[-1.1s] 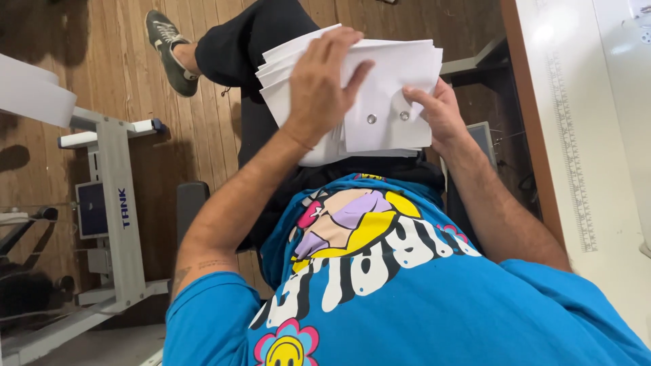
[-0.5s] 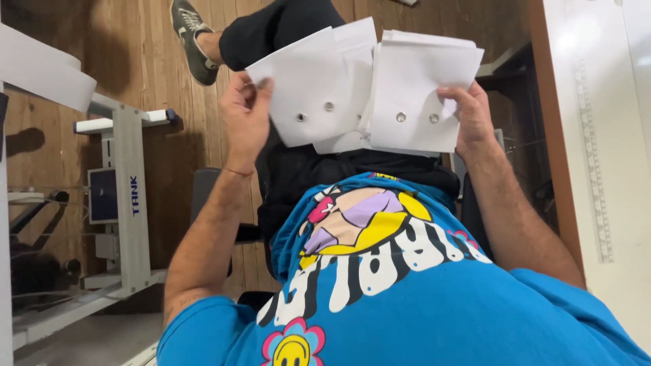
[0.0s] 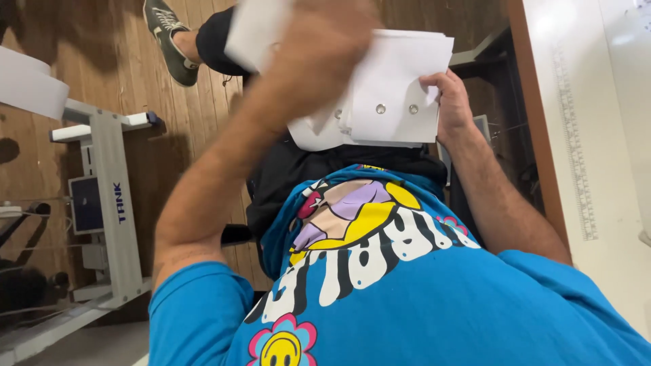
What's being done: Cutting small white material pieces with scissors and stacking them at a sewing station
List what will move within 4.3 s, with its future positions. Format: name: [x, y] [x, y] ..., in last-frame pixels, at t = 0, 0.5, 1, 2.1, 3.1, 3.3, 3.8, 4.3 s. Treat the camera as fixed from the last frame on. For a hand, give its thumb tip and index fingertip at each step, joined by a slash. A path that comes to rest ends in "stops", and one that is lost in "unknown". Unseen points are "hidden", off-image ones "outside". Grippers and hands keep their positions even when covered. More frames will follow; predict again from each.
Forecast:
stack of white fabric pieces with eyelets: [400, 88] [404, 73] [401, 94] [399, 95] [399, 87] [400, 90] [399, 98] [394, 97]
white fabric piece with eyelets: [259, 36] [398, 76] [396, 98] hidden hidden hidden hidden hidden
white fabric piece with eyelets: [317, 130] [317, 130] [320, 100] [397, 103] hidden hidden hidden hidden
white fabric piece with eyelets: hidden hidden hidden [310, 94] [401, 85] [401, 88] [398, 100] [395, 98]
white fabric piece with eyelets: hidden hidden hidden hidden [313, 88] [313, 88] [313, 89] [283, 90]
left hand: [347, 46]/[353, 52] [428, 143]/[440, 133] [290, 91]/[285, 89] [284, 92]/[261, 82] [445, 145]/[436, 140] [444, 142]/[440, 143] [286, 82]/[264, 76] [253, 78]/[258, 78]
right hand: [424, 82]/[422, 70] [415, 82]/[422, 70] [418, 88]/[421, 67] [412, 84]/[419, 68] [439, 84]/[432, 91] [462, 57]/[415, 71] [421, 79]/[419, 66] [417, 77]/[414, 66]

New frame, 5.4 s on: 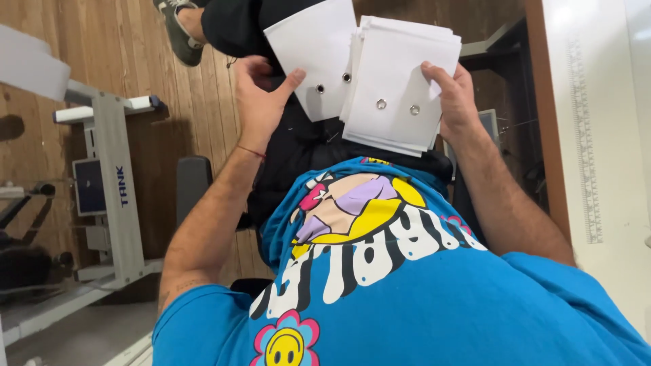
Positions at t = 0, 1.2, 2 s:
stack of white fabric pieces with eyelets: [400, 86] [388, 122] [400, 56]
white fabric piece with eyelets: [315, 56] [427, 46] [396, 78]
left hand: [301, 71]/[267, 63] [374, 53]/[389, 37] [380, 84]/[358, 38]
right hand: [424, 67]/[423, 55] [442, 55]/[417, 46] [418, 59]/[427, 36]

